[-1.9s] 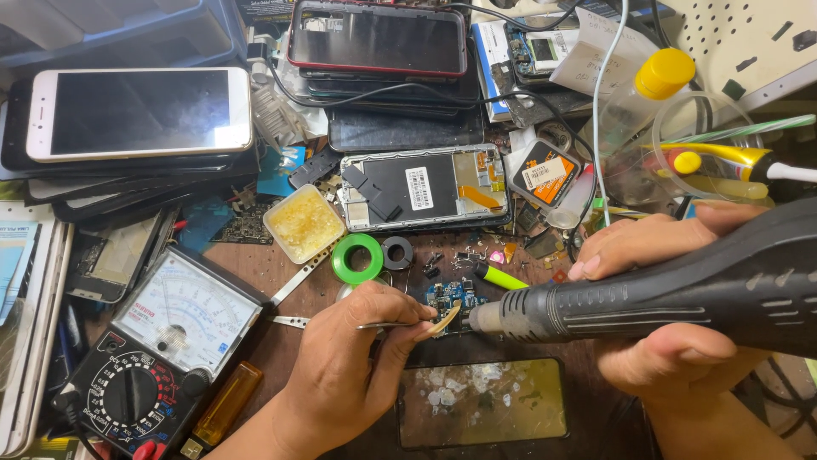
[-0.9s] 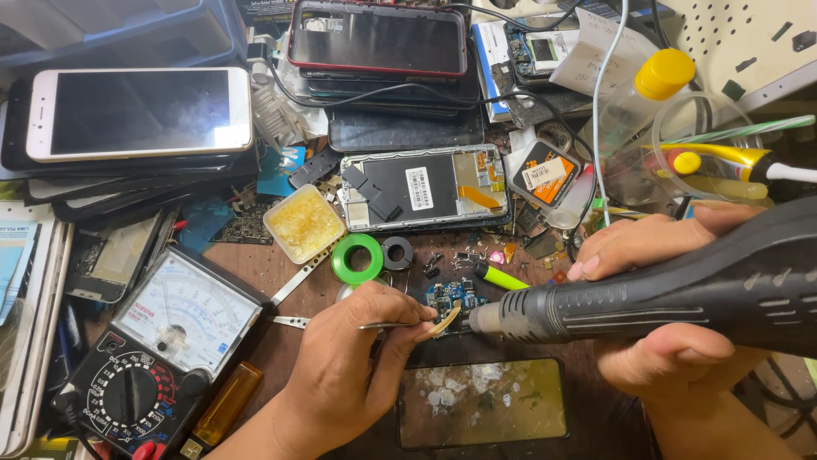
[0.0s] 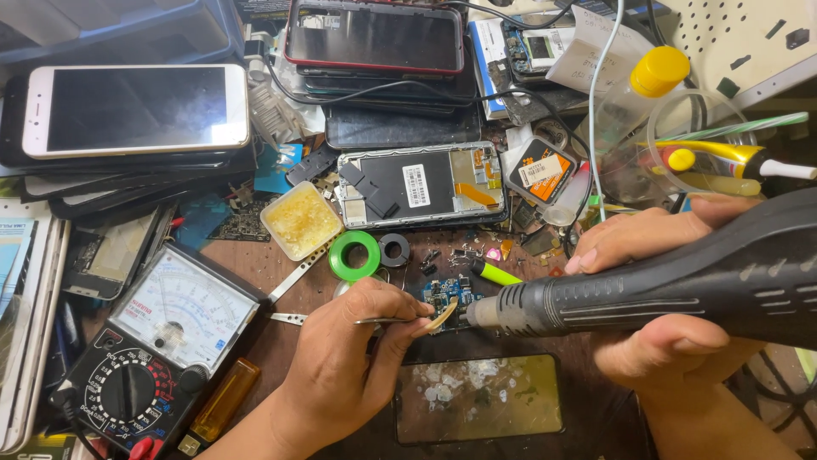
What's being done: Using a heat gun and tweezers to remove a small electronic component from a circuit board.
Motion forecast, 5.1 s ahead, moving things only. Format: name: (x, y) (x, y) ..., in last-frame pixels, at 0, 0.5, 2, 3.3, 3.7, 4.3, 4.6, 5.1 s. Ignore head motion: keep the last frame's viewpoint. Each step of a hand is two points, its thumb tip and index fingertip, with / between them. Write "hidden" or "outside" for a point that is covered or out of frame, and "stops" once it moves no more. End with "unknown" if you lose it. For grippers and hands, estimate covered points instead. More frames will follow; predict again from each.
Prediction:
black heat gun: (664, 290) (668, 290) (667, 292) (668, 292) (673, 290) (686, 290) (687, 290) (700, 287)
right hand: (683, 335)/(591, 261) (692, 334)/(599, 265) (694, 344)/(602, 262) (686, 332)/(599, 262) (686, 335)/(596, 260) (705, 345)/(604, 258) (688, 338)/(600, 262) (710, 343)/(604, 260)

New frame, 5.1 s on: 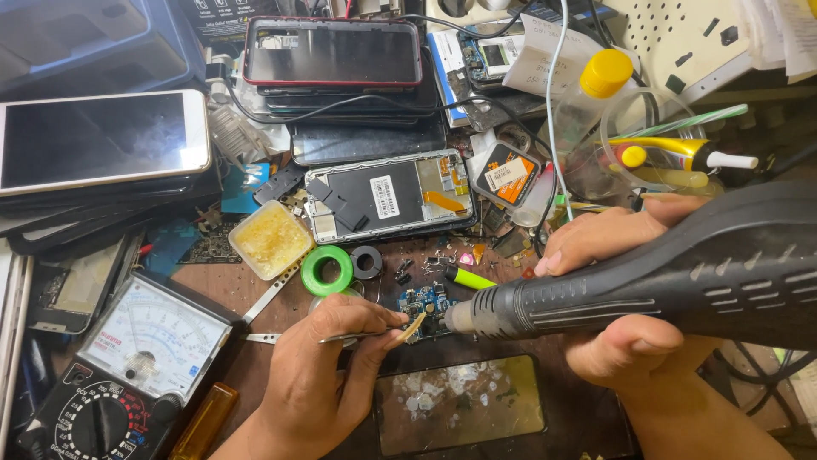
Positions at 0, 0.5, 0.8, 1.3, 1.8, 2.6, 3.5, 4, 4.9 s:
black heat gun: (643, 284) (636, 285) (630, 286) (624, 283) (628, 285) stops
right hand: (645, 340)/(561, 261) (645, 340)/(560, 262) (637, 340)/(556, 263) (629, 335)/(554, 260) (632, 339)/(561, 257) (642, 341)/(561, 258) stops

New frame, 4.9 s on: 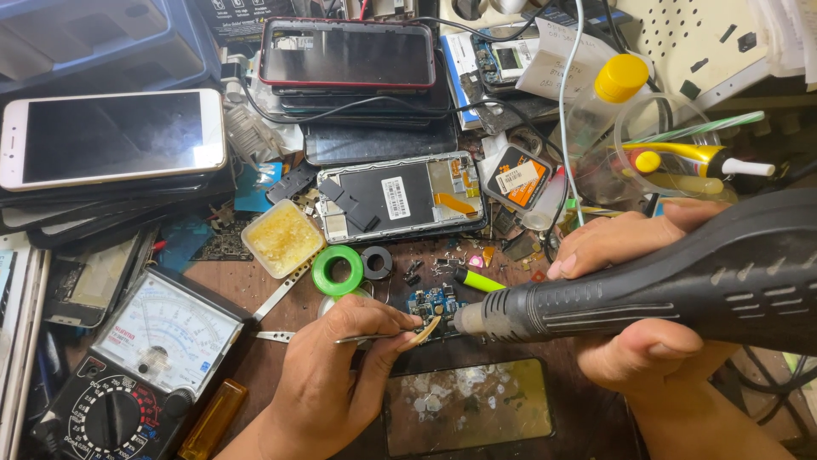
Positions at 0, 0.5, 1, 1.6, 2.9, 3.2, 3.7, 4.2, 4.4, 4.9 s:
black heat gun: (650, 290) (650, 291) (647, 291) (644, 290) (659, 288) (664, 287) (655, 284) (655, 286) (655, 292) (670, 295)
right hand: (658, 345)/(579, 264) (663, 341)/(576, 268) (658, 342)/(575, 264) (652, 344)/(569, 265) (658, 340)/(573, 265) (661, 340)/(575, 264) (663, 331)/(572, 266) (666, 334)/(580, 266) (659, 343)/(583, 263) (676, 353)/(594, 257)

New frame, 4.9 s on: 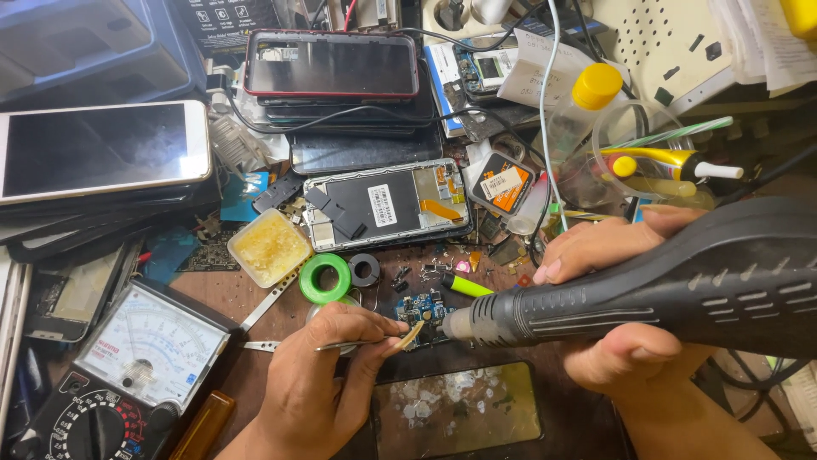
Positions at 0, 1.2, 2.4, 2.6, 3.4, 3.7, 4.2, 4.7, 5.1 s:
black heat gun: (642, 295) (617, 297) (616, 311) (617, 308) (619, 301) (618, 303) (623, 298) stops
metal tweezers: (352, 342) (334, 333) stops
left hand: (390, 342)/(379, 333) (374, 331)/(361, 326) (377, 334)/(364, 323) stops
right hand: (645, 350)/(572, 259) (632, 346)/(553, 272) (611, 350)/(544, 281) (624, 356)/(557, 282) (634, 347)/(564, 278) (628, 343)/(557, 282) (636, 340)/(570, 272) (627, 337)/(558, 272) (626, 338)/(553, 276)

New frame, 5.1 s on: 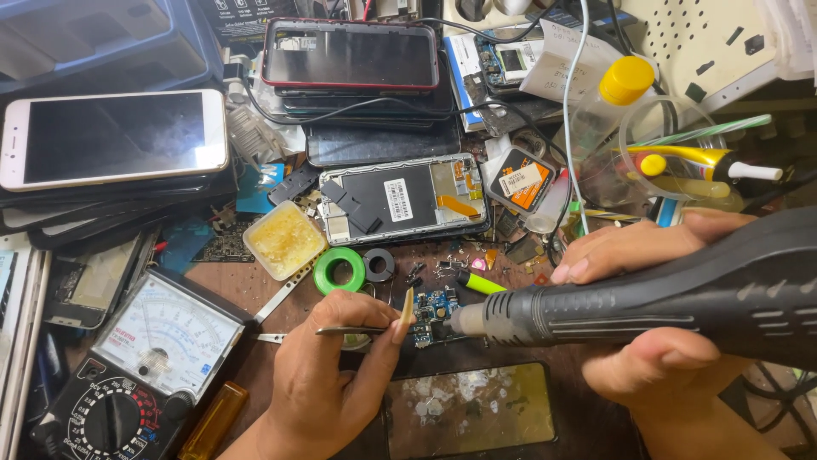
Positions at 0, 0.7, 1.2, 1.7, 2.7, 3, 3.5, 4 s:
black heat gun: (655, 303) (677, 311) (656, 308) stops
metal tweezers: (355, 330) (349, 327) (361, 333) (366, 332) stops
right hand: (664, 346)/(577, 278) (670, 354)/(580, 278) (665, 349)/(582, 281) (665, 362)/(583, 279) (656, 359)/(587, 291) (655, 352)/(579, 291) stops

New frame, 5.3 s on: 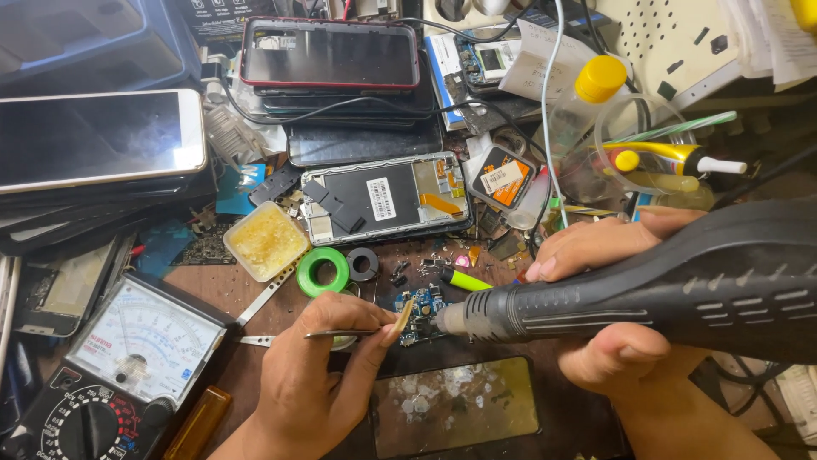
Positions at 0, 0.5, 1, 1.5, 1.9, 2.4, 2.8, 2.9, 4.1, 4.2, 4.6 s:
black heat gun: (638, 296) (643, 297) (625, 296) (610, 302) (599, 313) (600, 316) (604, 316) (604, 316) (610, 308) stops
right hand: (625, 344)/(548, 272) (630, 345)/(547, 273) (619, 343)/(555, 273) (621, 351)/(585, 263) (624, 373)/(581, 266) (629, 386)/(625, 251) (631, 383)/(618, 254) (632, 383)/(596, 259) (640, 376)/(640, 251) (635, 373)/(640, 252) (639, 360)/(625, 242)

